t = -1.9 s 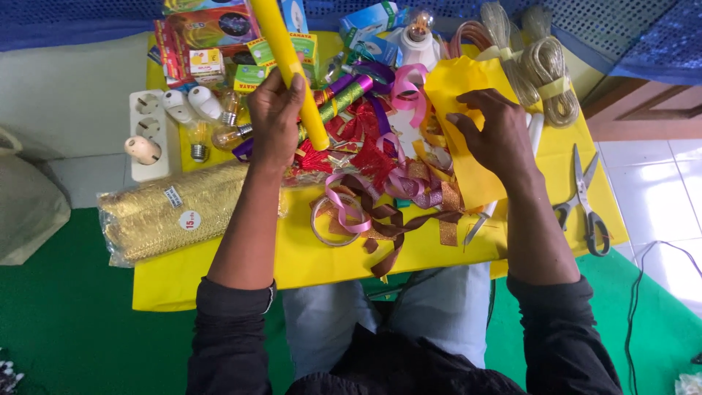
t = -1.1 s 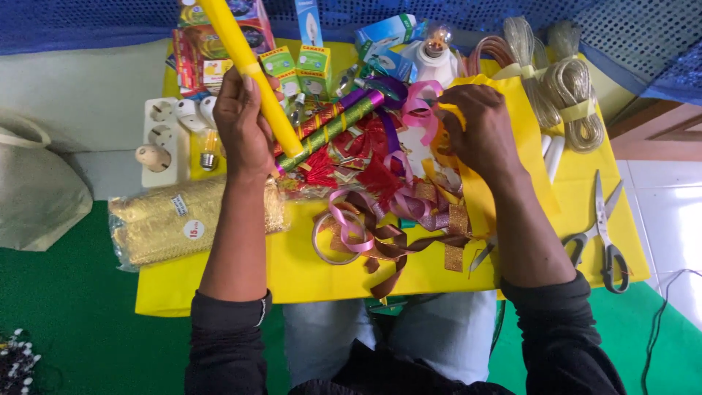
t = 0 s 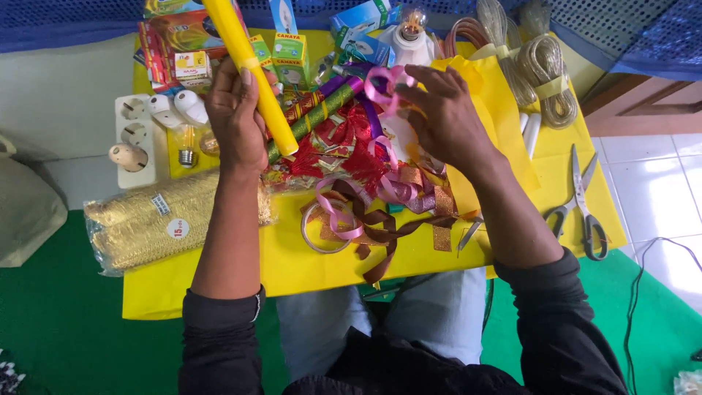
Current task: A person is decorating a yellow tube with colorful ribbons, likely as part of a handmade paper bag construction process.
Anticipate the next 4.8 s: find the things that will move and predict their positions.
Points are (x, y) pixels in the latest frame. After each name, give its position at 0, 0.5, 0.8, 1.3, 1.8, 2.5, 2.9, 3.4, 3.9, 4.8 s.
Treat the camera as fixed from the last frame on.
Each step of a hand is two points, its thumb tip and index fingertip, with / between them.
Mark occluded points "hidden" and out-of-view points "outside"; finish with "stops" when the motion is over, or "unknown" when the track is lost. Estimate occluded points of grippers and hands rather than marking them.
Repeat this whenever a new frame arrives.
yellow paper tube: (250, 66) (257, 69) (259, 72) (270, 76) (296, 78) (321, 93) (318, 101) (320, 108) (360, 141) (264, 73)
long pink ribbon: (341, 208) (334, 205) (335, 203) (356, 192) (375, 100) (378, 100) (379, 102) (384, 103) (408, 116) (407, 74)
left hand: (250, 74)/(251, 55) (257, 78)/(259, 62) (263, 80)/(264, 63) (271, 82)/(274, 65) (304, 100)/(304, 80) (323, 108)/(324, 92) (325, 106)/(329, 98) (349, 127)/(338, 107) (383, 169)/(376, 154) (293, 89)/(272, 82)
right hand: (402, 109)/(396, 92) (341, 237)/(332, 230) (349, 242)/(334, 239) (356, 188)/(351, 187) (399, 87)/(404, 59) (402, 106)/(400, 91) (410, 108)/(405, 96) (427, 102)/(419, 93) (460, 118)/(443, 109) (581, 78)/(569, 60)

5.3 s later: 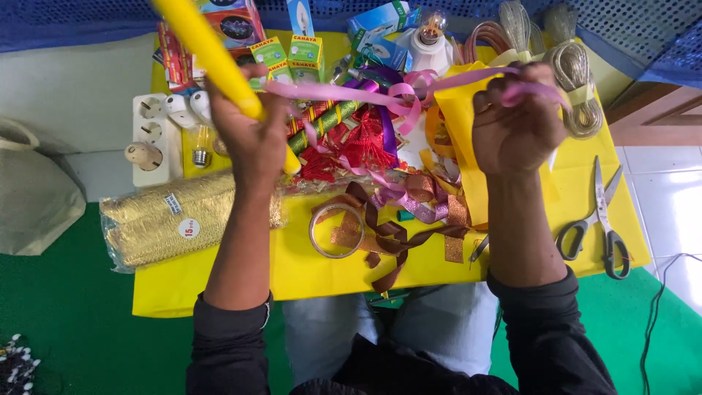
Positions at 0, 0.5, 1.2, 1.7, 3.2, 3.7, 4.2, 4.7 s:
yellow paper tube: (233, 86) (315, 110) (320, 113) (337, 123) (347, 150) (351, 154) stops
long pink ribbon: (400, 99) (379, 120) (364, 126) (378, 133) (395, 125) (389, 123) (391, 132) (393, 134)
left hand: (281, 81)/(246, 65) (338, 111)/(336, 104) (357, 127)/(345, 111) (368, 134)/(356, 118) (364, 136)/(375, 145) (371, 142)/(382, 142) (379, 141)/(390, 128) (375, 146)/(378, 133)
right hand: (533, 93)/(526, 77) (416, 121)/(419, 98) (379, 145)/(378, 132) (401, 109)/(412, 97) (405, 125)/(410, 123) (395, 132)/(401, 129) stops

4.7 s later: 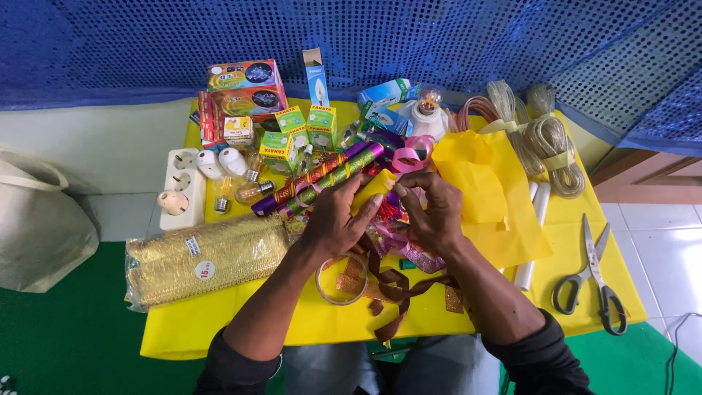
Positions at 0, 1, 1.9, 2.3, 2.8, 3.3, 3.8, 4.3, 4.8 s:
yellow paper tube: (355, 208) (354, 211) (356, 213) (356, 217) (356, 218) (357, 221) (356, 223) (353, 225) (354, 218)
long pink ribbon: (394, 189) (397, 189) (395, 179) (393, 177) (388, 178) (386, 178) (385, 178) (375, 185) (387, 200)
left hand: (378, 199)/(381, 188) (379, 199)/(384, 183) (382, 197)/(389, 183) (380, 197)/(388, 193) (381, 199)/(387, 205) (373, 195)/(384, 206) (373, 197)/(380, 215) (372, 210)/(380, 222) (385, 201)/(383, 186)
right hand: (399, 186)/(400, 186) (399, 187)/(395, 185) (394, 192)/(394, 196) (395, 193)/(395, 198) (395, 200)/(396, 205) (394, 205)/(395, 210) (392, 205)/(393, 207) (393, 206)/(393, 205) (392, 197)/(392, 194)

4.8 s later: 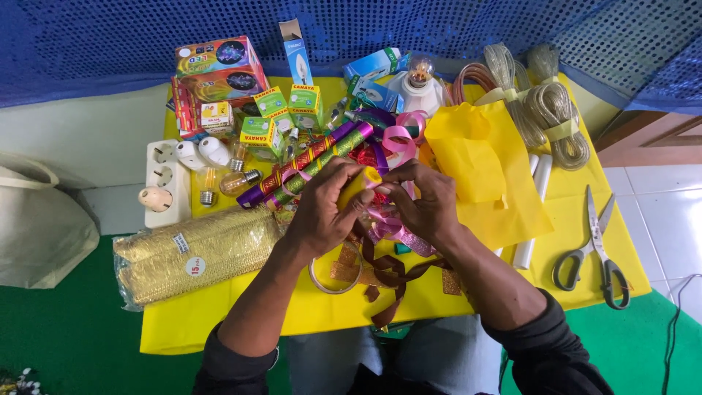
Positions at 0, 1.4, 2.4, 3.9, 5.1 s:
yellow paper tube: (340, 208) (332, 199) (329, 197) (331, 192) (339, 194)
long pink ribbon: (375, 187) (367, 171) (364, 173) (363, 171) (368, 176)
left hand: (371, 189)/(370, 172) (347, 173)/(354, 156) (342, 174)/(350, 158) (357, 181)/(349, 166) (364, 188)/(359, 184)

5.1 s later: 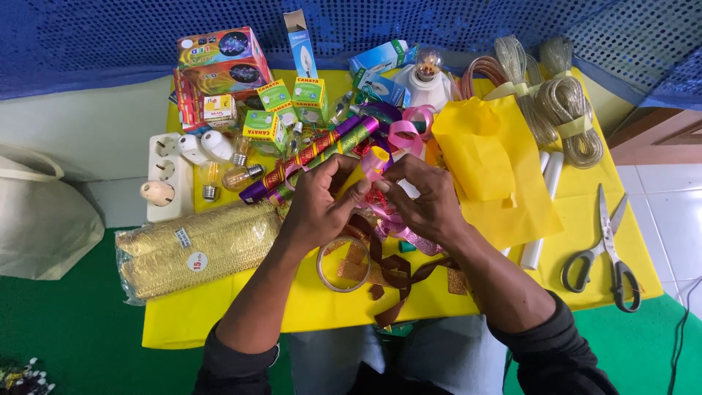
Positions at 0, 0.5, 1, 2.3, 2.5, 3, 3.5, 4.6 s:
left hand: (371, 186)/(366, 182) (348, 171)/(358, 163) (362, 185)/(367, 176) (353, 181)/(367, 152) (363, 190)/(356, 168) (362, 177)/(367, 165) (356, 170)/(356, 155) (376, 188)/(375, 170)

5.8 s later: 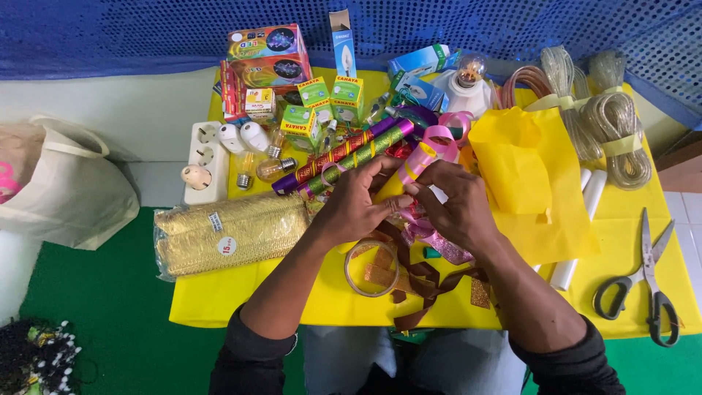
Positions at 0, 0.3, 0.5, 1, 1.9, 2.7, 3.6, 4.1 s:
left hand: (413, 201)/(409, 171) (402, 183)/(400, 159) (403, 186)/(402, 164) (389, 172)/(394, 157) (404, 182)/(399, 161) (409, 188)/(404, 166) (406, 185)/(399, 163) (407, 184)/(396, 162)
right hand: (410, 183)/(409, 190) (410, 182)/(410, 188) (408, 180)/(406, 186) (412, 182)/(408, 185) (414, 182)/(410, 186) (410, 182)/(406, 178) (415, 180)/(409, 178) (418, 182)/(415, 178)

